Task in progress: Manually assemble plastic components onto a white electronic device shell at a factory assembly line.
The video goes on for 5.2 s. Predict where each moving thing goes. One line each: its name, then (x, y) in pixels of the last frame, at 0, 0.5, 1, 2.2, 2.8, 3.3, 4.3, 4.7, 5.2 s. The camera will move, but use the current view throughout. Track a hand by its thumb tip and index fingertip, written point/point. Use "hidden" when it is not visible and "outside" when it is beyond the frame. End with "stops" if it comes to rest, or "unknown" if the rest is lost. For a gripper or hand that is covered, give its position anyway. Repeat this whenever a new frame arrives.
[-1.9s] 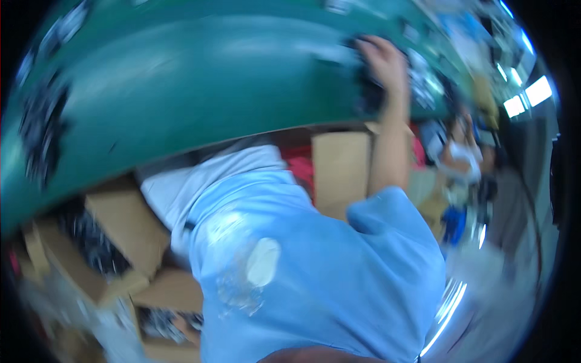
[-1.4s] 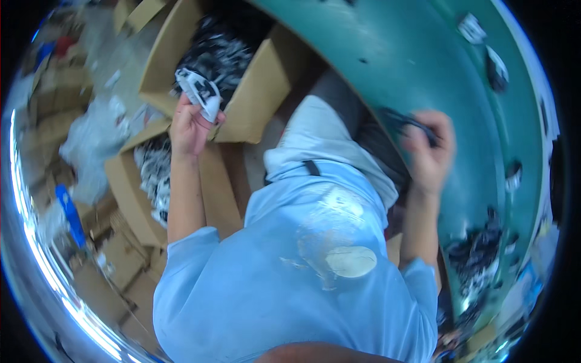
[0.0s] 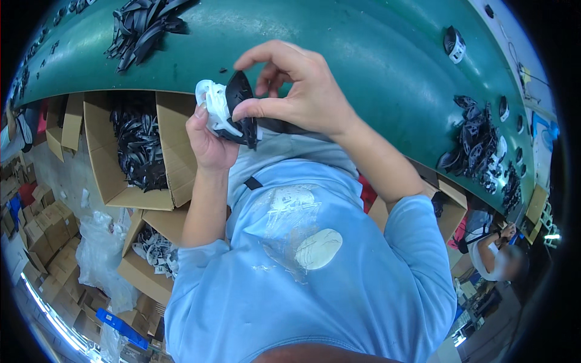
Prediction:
white mouse shell: (219, 111) (218, 99) (234, 93) (246, 89) (249, 85) (296, 47) (244, 88) (184, 102) (180, 90)
black plastic side panel: (241, 104) (338, 40) (335, 35) (271, 74) (258, 66) (301, 31) hidden hidden hidden
left hand: (194, 106)/(224, 83) (194, 101)/(205, 77) (212, 96)/(221, 73) (231, 91)/(237, 69) (223, 84)/(249, 65) (289, 62)/(281, 20) (255, 114)/(233, 66) (169, 116)/(171, 91) (160, 98)/(174, 72)
right hand: (244, 115)/(239, 68) (336, 23)/(335, 11) (334, 17)/(330, 11) (271, 82)/(264, 58) (264, 105)/(262, 62) (305, 63)/(300, 21) (165, 37)/(157, 28) (150, 29)/(150, 16) outside

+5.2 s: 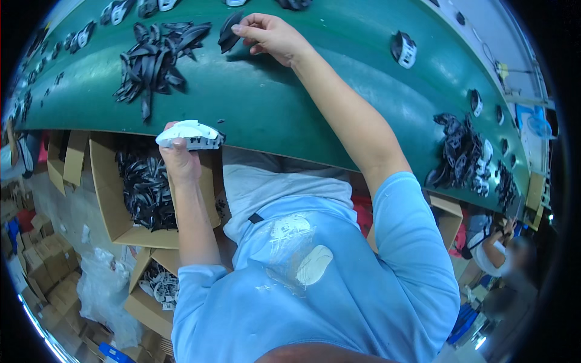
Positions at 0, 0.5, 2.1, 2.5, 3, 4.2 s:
white mouse shell: (190, 136) (221, 130) (228, 145) (246, 112) (237, 98) (358, 5)
black plastic side panel: (231, 32) (254, 127) (247, 132) (277, 127) (258, 111) hidden
left hand: (174, 144)/(182, 118) (243, 130)/(225, 111) (212, 120)/(228, 123) (274, 134)/(258, 88) (264, 112)/(262, 78) (192, 271)/(180, 275)
right hand: (234, 30)/(239, 31) (262, 121)/(253, 109) (262, 150)/(259, 131) (291, 133)/(281, 79) (285, 119)/(282, 80) (445, 117)/(453, 116)

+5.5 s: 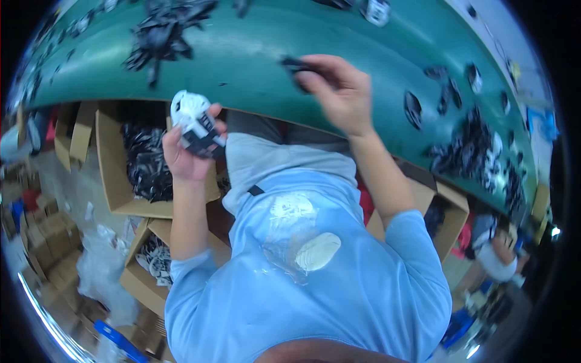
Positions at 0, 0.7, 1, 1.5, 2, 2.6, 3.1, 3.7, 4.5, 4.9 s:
white mouse shell: (197, 123) (250, 109) (250, 107) (238, 103) (242, 103) (266, 87) (291, 78) (230, 91) (231, 107) (245, 116)
black plastic side panel: (300, 71) (299, 80) (274, 94) (274, 66) (261, 85) (271, 64) (296, 62) hidden hidden hidden
black plastic side panel: (241, 6) (241, 6) (241, 6) (241, 6) (241, 6) (241, 6) (241, 6) (236, 7) (235, 90) (245, 102)
left hand: (167, 133)/(189, 100) (226, 99)/(258, 84) (235, 100)/(249, 83) (238, 112)/(230, 80) (234, 108)/(237, 80) (253, 94)/(252, 69) (293, 92)/(288, 60) (231, 104)/(217, 70) (239, 104)/(226, 86) (252, 109)/(243, 93)
right hand: (308, 73)/(306, 58) (299, 89)/(298, 78) (288, 117)/(274, 106) (283, 101)/(286, 80) (279, 116)/(272, 93) (276, 115)/(287, 71) (300, 92)/(300, 59) (254, 10)/outside (245, 90)/(233, 74) (256, 103)/(246, 92)

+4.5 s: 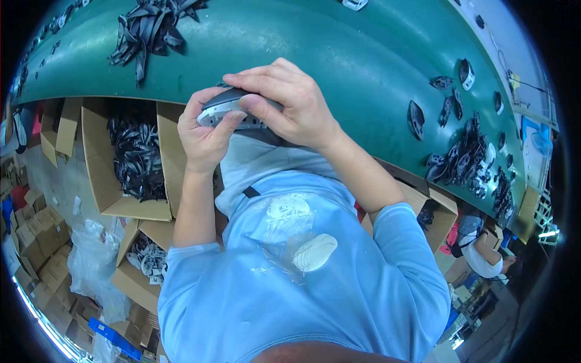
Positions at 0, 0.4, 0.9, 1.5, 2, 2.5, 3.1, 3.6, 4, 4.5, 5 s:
white mouse shell: (229, 114) (243, 125) (240, 132) (311, 83) (297, 74) (302, 73) (321, 64) (393, 19) stops
black plastic side panel: (234, 97) (244, 112) (236, 116) (278, 98) (306, 88) (318, 90) (339, 85) hidden hidden hidden hidden
black plastic side panel: (416, 120) (416, 120) (416, 120) (416, 120) (416, 120) (416, 120) (416, 120) (416, 120) (418, 113) (425, 96) (428, 112)
left hand: (238, 112)/(223, 90) (252, 117)/(241, 99) (242, 121)/(241, 109) (310, 102)/(309, 61) (291, 90)/(291, 55) (299, 91)/(295, 50) (264, 81)/(273, 43) (125, 181)/(125, 169) (155, 244)/(158, 248) (173, 227)/(173, 231) (153, 218)/(157, 214)
right hand: (246, 98)/(232, 80) (258, 114)/(246, 100) (256, 129)/(246, 110) (324, 96)/(321, 50) (311, 92)/(310, 54) (318, 98)/(314, 61) (337, 83)/(348, 50) (423, 81)/(430, 74) (431, 112)/(434, 107) (441, 95)/(441, 88) (447, 112)/(446, 104)

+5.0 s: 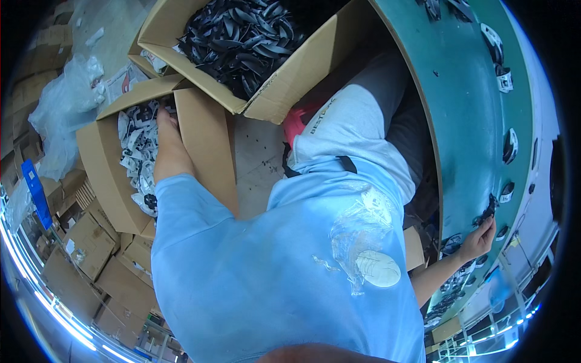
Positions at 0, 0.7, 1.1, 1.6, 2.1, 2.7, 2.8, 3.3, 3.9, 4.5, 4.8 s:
white mouse shell: hidden (236, 84) (386, 76) (389, 80) (430, 95) (429, 82) (432, 82) (411, 90) (358, 55) (392, 87) (393, 93)
black plastic side panel: (488, 211) (401, 100) (453, 103) (452, 103) (480, 114) hidden hidden hidden hidden hidden hidden
black plastic side panel: hidden hidden hidden hidden hidden hidden hidden hidden (461, 31) (457, 121) (465, 129)
left hand: (168, 94)/(173, 93) (195, 95)/(206, 64) (424, 96)/(429, 73) (434, 89)/(437, 81) (453, 121)/(480, 100) (439, 103)/(462, 93) (443, 101)/(466, 90) (443, 94)/(436, 79) (368, 44)/(368, 37) (451, 124)/(437, 88) (448, 112)/(431, 90)
right hand: (489, 219)/(491, 214) (419, 125)/(425, 116) (449, 133)/(458, 123) (443, 138)/(454, 118) (458, 130)/(478, 111) (447, 121)/(464, 104) (465, 132)/(480, 120) (486, 163)/(486, 158) (457, 41)/(460, 34) (458, 139)/(465, 127) (462, 142)/(470, 126)

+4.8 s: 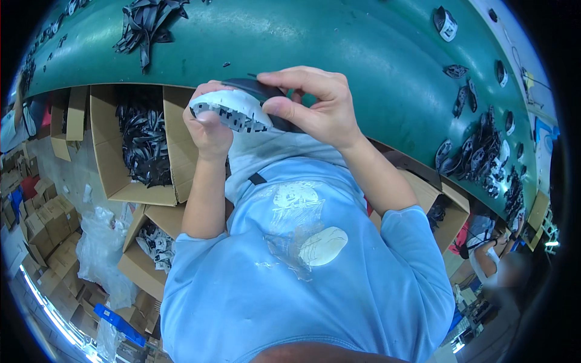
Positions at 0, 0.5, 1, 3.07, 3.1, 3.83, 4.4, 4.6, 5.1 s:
white mouse shell: (231, 111) (229, 105) (225, 101) outside outside hidden hidden hidden hidden
white mouse shell: hidden hidden hidden hidden hidden (202, 131) (232, 90) (231, 93) (233, 95)
black plastic side panel: (257, 91) (244, 95) (248, 108) hidden hidden hidden hidden hidden hidden
black plastic side panel: (455, 71) (455, 71) (455, 71) (451, 47) (449, 44) (207, 102) (284, 59) (254, 84) (253, 85)
left hand: (204, 121)/(228, 88) (192, 89)/(225, 84) (197, 105)/(230, 84) (179, 231)/(172, 233) (178, 232)/(171, 233) (177, 145)/(186, 116) (213, 107)/(228, 73) (207, 101)/(231, 69) (227, 102)/(231, 76)
right hand: (267, 103)/(265, 77) (253, 119)/(252, 94) (261, 104)/(250, 90) (458, 50)/(460, 40) (457, 48)/(459, 39) (217, 97)/(207, 89) (297, 54)/(284, 45) (268, 76)/(264, 69) (259, 79)/(257, 75)

